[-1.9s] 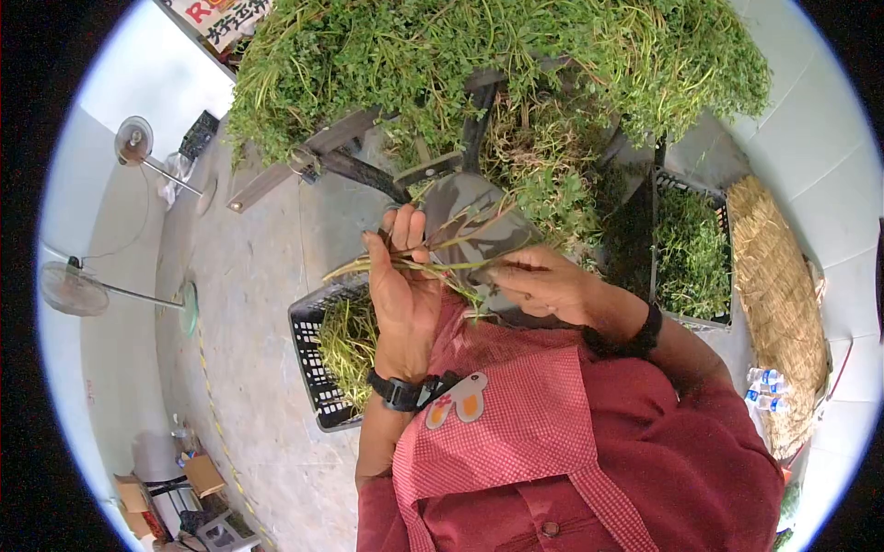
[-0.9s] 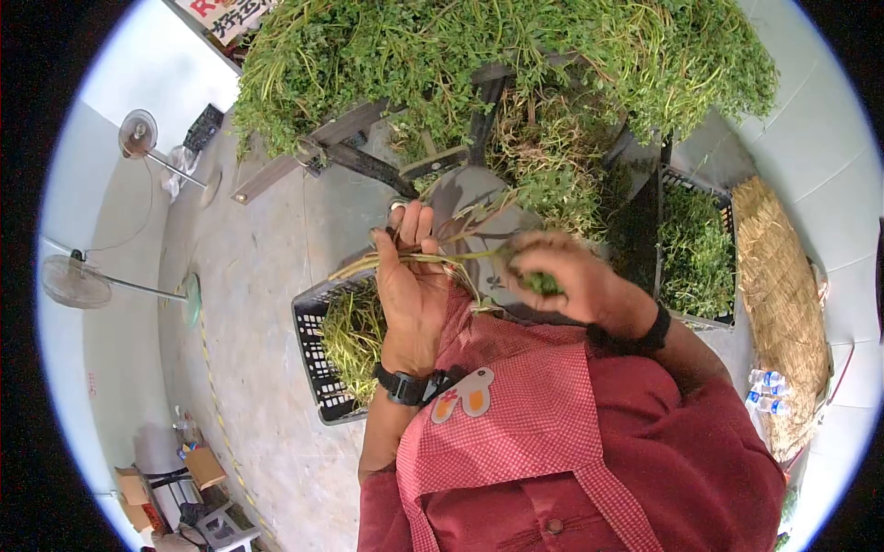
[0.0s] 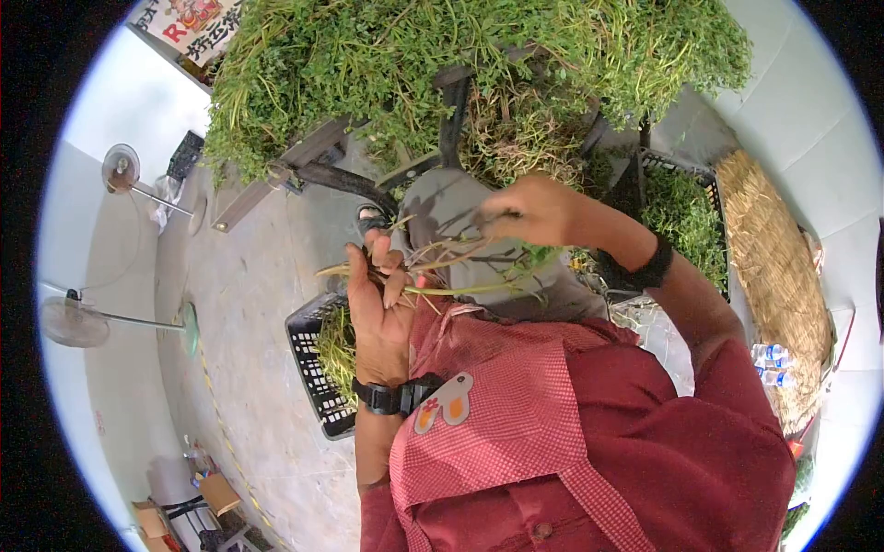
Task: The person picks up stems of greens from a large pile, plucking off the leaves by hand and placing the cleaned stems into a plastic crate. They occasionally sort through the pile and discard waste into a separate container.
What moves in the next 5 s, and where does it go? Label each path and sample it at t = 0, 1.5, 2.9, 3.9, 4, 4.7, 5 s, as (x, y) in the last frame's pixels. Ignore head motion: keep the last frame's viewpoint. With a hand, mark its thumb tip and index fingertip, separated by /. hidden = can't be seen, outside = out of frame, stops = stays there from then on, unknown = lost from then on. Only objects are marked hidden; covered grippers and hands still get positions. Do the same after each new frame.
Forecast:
handful of plucked leaves: hidden hidden (530, 230) (545, 258) (550, 251) (585, 207) (578, 204)
left hand: (347, 246)/(372, 230) (372, 239)/(395, 231) (357, 244)/(378, 227) (356, 252)/(378, 234) (354, 245)/(379, 231) (358, 246)/(384, 232) (359, 241)/(386, 227)
right hand: (494, 221)/(485, 213) (508, 231)/(499, 216) (512, 235)/(501, 221) (521, 272)/(518, 263) (496, 286)/(498, 291) (564, 174)/(548, 183) (523, 227)/(517, 199)

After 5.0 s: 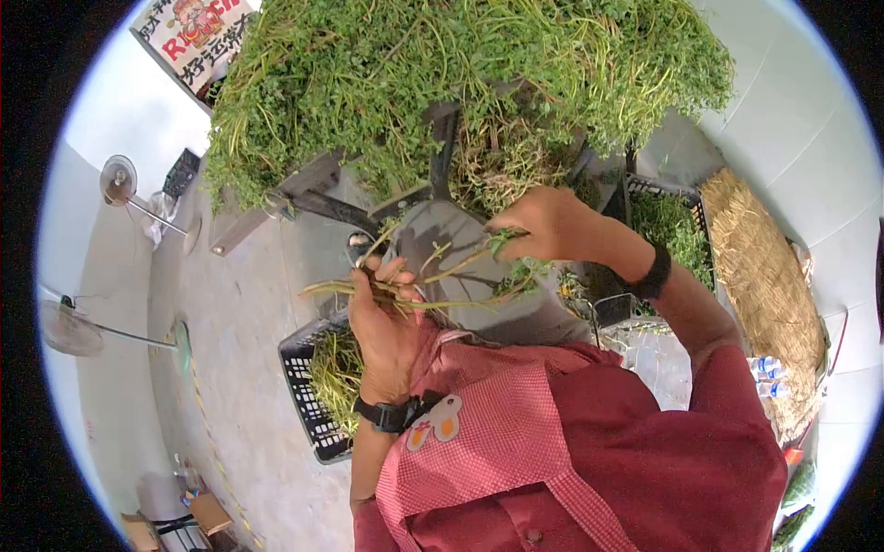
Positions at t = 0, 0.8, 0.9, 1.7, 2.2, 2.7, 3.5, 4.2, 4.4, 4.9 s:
bunch of green stems: (407, 291) (412, 293) (414, 293) (409, 291) (414, 292) (412, 294) (425, 300) (434, 287) (425, 285) (412, 285)
handful of plucked leaves: (558, 236) (549, 230) (547, 245) (552, 220) (527, 268) (519, 247) hidden hidden hidden hidden
left hand: (353, 271)/(378, 258) (356, 267)/(383, 258) (355, 269)/(384, 261) (349, 271)/(376, 263) (349, 270)/(374, 264) (354, 272)/(382, 266) (366, 259)/(387, 259) (374, 256)/(398, 252) (362, 264)/(388, 256) (358, 269)/(385, 263)
right hand: (507, 258)/(502, 231) (524, 215)/(524, 219) (520, 239)/(517, 245) (528, 201)/(518, 207) (512, 289)/(510, 281) (503, 258)/(510, 250) (559, 203)/(558, 207) (662, 188)/(652, 183) (569, 240)/(563, 245) (487, 267)/(479, 269)

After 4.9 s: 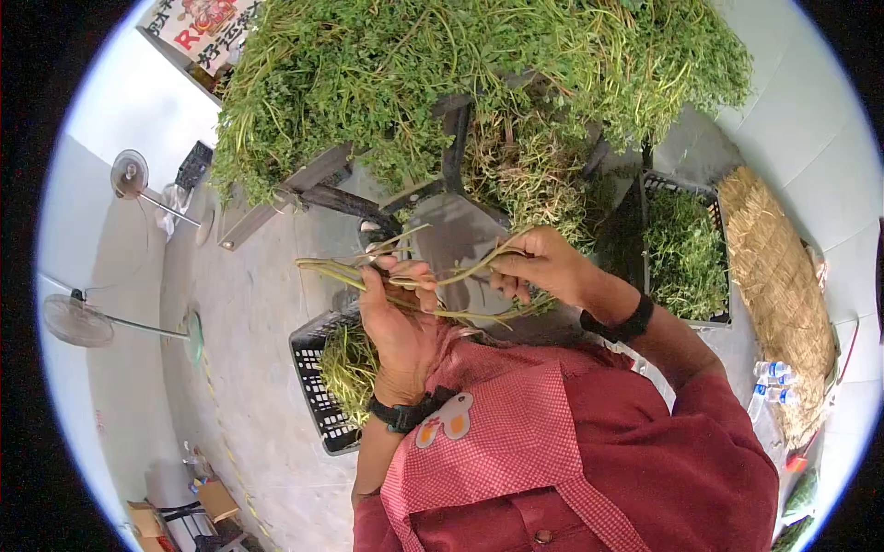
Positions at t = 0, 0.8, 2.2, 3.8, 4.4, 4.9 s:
bunch of green stems: (418, 286) (425, 286) (426, 284) (418, 296) (408, 299) (404, 301)
handful of plucked leaves: hidden hidden hidden (552, 250) (518, 250) hidden
left hand: (363, 269)/(391, 263) (370, 261)/(396, 256) (422, 254)/(444, 249) (369, 259)/(379, 257) (361, 264)/(376, 262) (352, 261)/(363, 257)
right hand: (496, 268)/(488, 270) (531, 234)/(521, 238) (475, 246)/(480, 261) (534, 245)/(528, 238) (491, 237)/(492, 246) (494, 312)/(487, 309)

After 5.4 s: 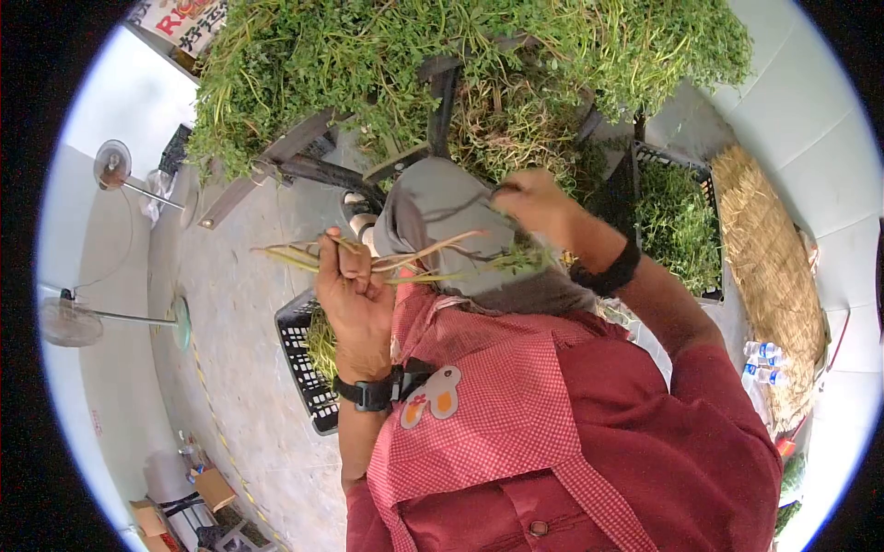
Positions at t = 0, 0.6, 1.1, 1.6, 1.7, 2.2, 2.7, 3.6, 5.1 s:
bunch of green stems: (380, 269) (376, 272) (370, 275) (374, 274) (380, 271) (375, 271) (389, 268) (396, 267) (422, 188)
handful of plucked leaves: hidden hidden (511, 248) (555, 183) (555, 199) (546, 204) (537, 208) hidden hidden
left hand: (322, 237)/(335, 232) (320, 240)/(330, 239) (308, 242)/(321, 241) (298, 254)/(316, 256) (306, 250)/(324, 255) (297, 251)/(315, 256) (317, 247)/(336, 253) (330, 241)/(346, 261) (397, 155)/(420, 161)
right hand: (502, 209)/(501, 206) (504, 264)/(488, 252) (500, 269)/(499, 257) (540, 189)/(538, 193) (538, 202)/(529, 185) (509, 251)/(501, 237) (535, 215)/(536, 191) (513, 235)/(511, 219) (655, 254)/(651, 233)

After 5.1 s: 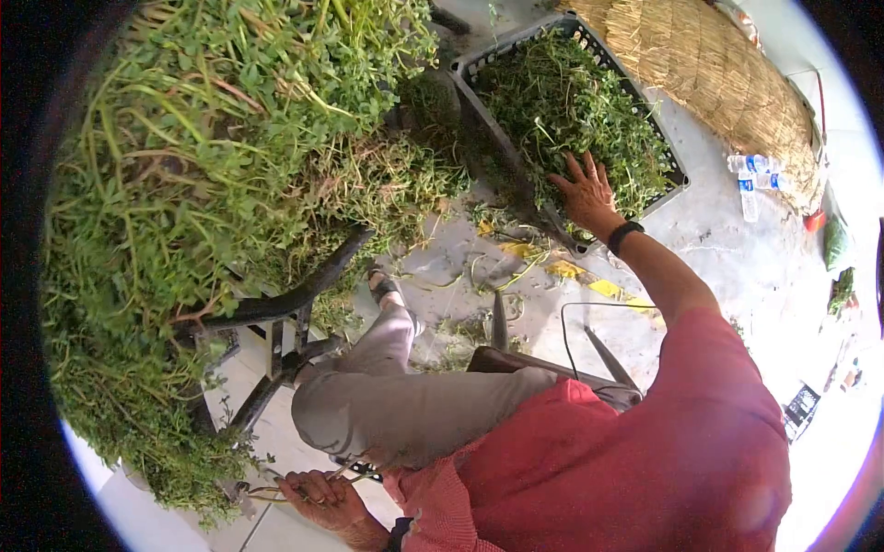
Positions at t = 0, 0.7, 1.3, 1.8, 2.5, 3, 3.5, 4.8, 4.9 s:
bunch of green stems: (315, 486) (338, 498) (353, 519) (354, 508) (359, 464) (357, 479) (357, 518) outside outside
left hand: (278, 482)/(292, 481) (303, 497)/(325, 498) (299, 526)/(324, 535) (298, 510)/(324, 521) (307, 448)/(333, 465) (312, 467)/(337, 459) (324, 515)/(333, 481) outside/(347, 551) outside/(348, 551)
right hand: (573, 196)/(552, 174) (560, 198)/(540, 161) (530, 216)/(525, 207) (557, 292)/(557, 287) (544, 314)/(546, 314) (537, 320)/(539, 320) (528, 308)/(531, 302) outside outside

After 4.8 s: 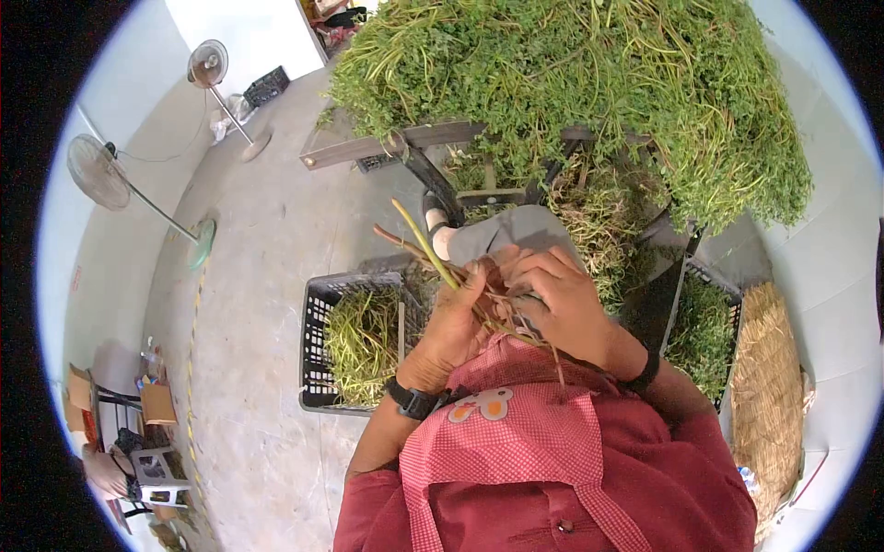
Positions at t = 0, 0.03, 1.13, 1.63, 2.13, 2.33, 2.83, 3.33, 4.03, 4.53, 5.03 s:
bunch of green stems: (472, 293) (472, 293) (477, 275) (396, 279) (385, 281) (319, 266) (264, 261) (344, 299) stops
left hand: (477, 264)/(509, 252) (479, 265)/(510, 254) (479, 276)/(477, 264) (354, 248)/(387, 223) (331, 257)/(363, 228) (268, 244)/(293, 221) (280, 289)/(242, 274) (475, 321)/(475, 304) (488, 326)/(490, 317) (490, 321)/(484, 314) (486, 312)/(486, 302)
right hand: (518, 303)/(520, 286) (519, 301)/(520, 285) (514, 213)/(515, 193) (688, 221)/(683, 216) (723, 272)/(729, 264) (707, 293)/(713, 280) (610, 286)/(609, 279) (591, 152)/(591, 158) (401, 57)/(400, 40) (434, 29)/(437, 24) (406, 22)/(416, 19)

